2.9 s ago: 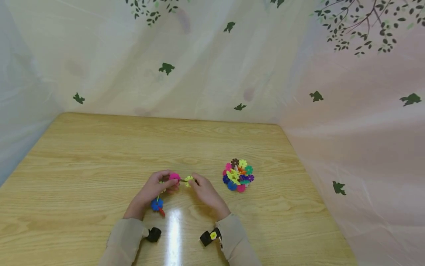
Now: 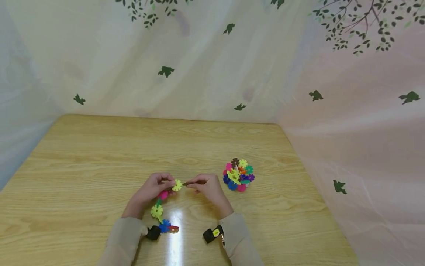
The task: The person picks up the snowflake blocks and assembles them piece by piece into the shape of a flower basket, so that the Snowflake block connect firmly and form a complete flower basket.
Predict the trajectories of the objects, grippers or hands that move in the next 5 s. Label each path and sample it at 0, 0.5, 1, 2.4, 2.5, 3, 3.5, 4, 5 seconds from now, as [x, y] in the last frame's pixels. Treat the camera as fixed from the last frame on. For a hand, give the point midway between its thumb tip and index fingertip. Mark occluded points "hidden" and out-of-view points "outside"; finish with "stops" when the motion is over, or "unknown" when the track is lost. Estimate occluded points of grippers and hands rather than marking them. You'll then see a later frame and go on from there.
multicolored snowflake block arch handle: [164, 195] [168, 197] [172, 194] [177, 195] [179, 193] [202, 167] [245, 150] [216, 155] [189, 157]
multicolored snowflake block basket body: [238, 175] [238, 175] [238, 175] [238, 175] [238, 175] [238, 175] [240, 177] [216, 178] [183, 188]
red snowflake block: [174, 229] [183, 228] [184, 225] [183, 228] [183, 226] [191, 199] hidden hidden hidden
brown snowflake block: [187, 183] [189, 184] [192, 182] [200, 192] [202, 191] [223, 178] [255, 167] [228, 172] [202, 174]
left hand: [177, 185] [180, 184] [183, 182] [190, 183] [189, 182] [189, 185] [223, 168] [199, 174] [169, 177]
right hand: [189, 183] [188, 185] [189, 183] [197, 186] [200, 185] [224, 173] [256, 163] [229, 167] [205, 169]

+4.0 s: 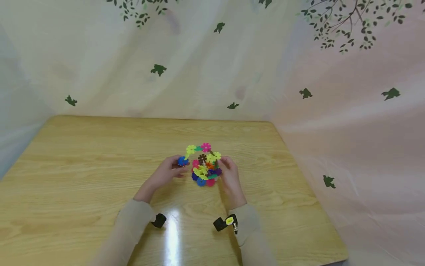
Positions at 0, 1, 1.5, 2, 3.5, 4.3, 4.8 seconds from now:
multicolored snowflake block arch handle: [206, 148] [180, 149] [183, 149] [184, 150] [182, 148] [186, 151] [185, 149]
multicolored snowflake block basket body: [206, 171] [173, 178] stops
brown snowflake block: [217, 164] [192, 165] [190, 168] [189, 170] [197, 162] hidden hidden
left hand: [189, 165] [159, 166] [158, 165] [157, 164] [164, 170] stops
right hand: [218, 160] [194, 161] [194, 162] [193, 166] [198, 155] [198, 160] [199, 159]

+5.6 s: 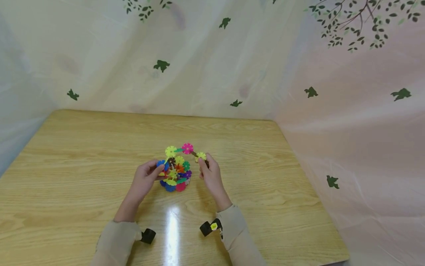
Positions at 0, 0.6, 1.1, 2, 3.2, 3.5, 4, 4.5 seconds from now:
multicolored snowflake block arch handle: [188, 149] [187, 149] [186, 150] [178, 157] [173, 148] [176, 148] [175, 147] [172, 145]
left hand: [166, 167] [168, 170] [170, 171] [175, 160] [175, 153] [177, 152] [176, 151] [174, 149]
right hand: [199, 160] [199, 160] [199, 159] [195, 164] [170, 181] stops

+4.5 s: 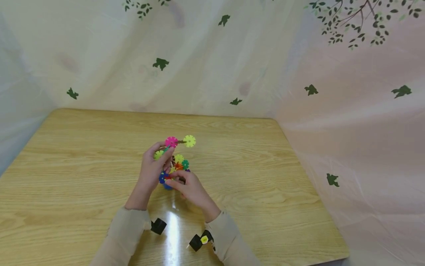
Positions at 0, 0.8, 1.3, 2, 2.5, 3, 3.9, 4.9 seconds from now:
multicolored snowflake block arch handle: [171, 143] [171, 143] [172, 142] [170, 142] [169, 141] [142, 124] [154, 128] [168, 149]
red snowflake block: [169, 180] [169, 180] [169, 180] [169, 180] [169, 179] [177, 185] [171, 179] [188, 164]
left hand: [174, 147] [174, 148] [175, 147] [175, 146] [174, 145] [149, 126] [159, 134] [170, 153]
right hand: [167, 180] [166, 181] [167, 180] [168, 180] [167, 179] [172, 186] [169, 180] [188, 164]

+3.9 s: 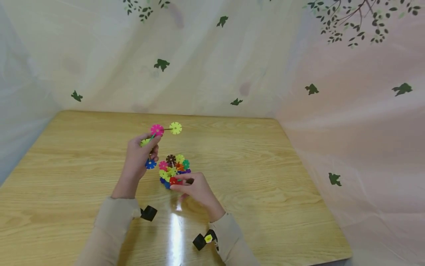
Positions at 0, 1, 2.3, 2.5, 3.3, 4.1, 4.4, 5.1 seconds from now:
multicolored snowflake block arch handle: [157, 131] [171, 151] [162, 160] [163, 161] [161, 151] stops
red snowflake block: [174, 181] [191, 166] [186, 172] [186, 173] [185, 162] [183, 189] stops
brown snowflake block: hidden [206, 169] [200, 170] [201, 171] [197, 161] [191, 158] stops
left hand: [162, 137] [172, 156] [177, 164] [179, 164] [178, 152] [177, 150] stops
right hand: [172, 182] [190, 166] [184, 172] [184, 173] [182, 159] [186, 154] [182, 159] [184, 159]

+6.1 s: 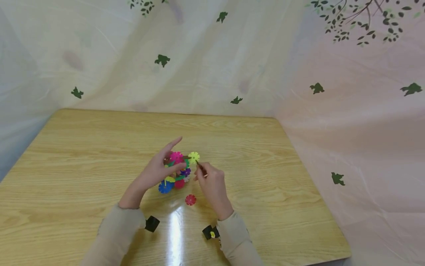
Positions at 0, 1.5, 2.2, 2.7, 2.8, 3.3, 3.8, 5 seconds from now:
multicolored snowflake block arch handle: [177, 157] [190, 143] [187, 140] [185, 140] [185, 140] [185, 140] [185, 141] [188, 145]
red snowflake block: [191, 199] [191, 199] [191, 199] [191, 199] [194, 203] [195, 204] [204, 174] [210, 168]
brown snowflake block: [201, 166] [207, 158] [203, 156] [201, 155] [201, 155] [201, 155] [201, 156] [206, 159]
left hand: [185, 152] [172, 162] [168, 159] [166, 159] [166, 159] [165, 159] [166, 161] [168, 164]
right hand: [197, 166] [207, 159] [202, 175] [195, 199] [195, 201] [196, 203] [205, 169] [209, 164]

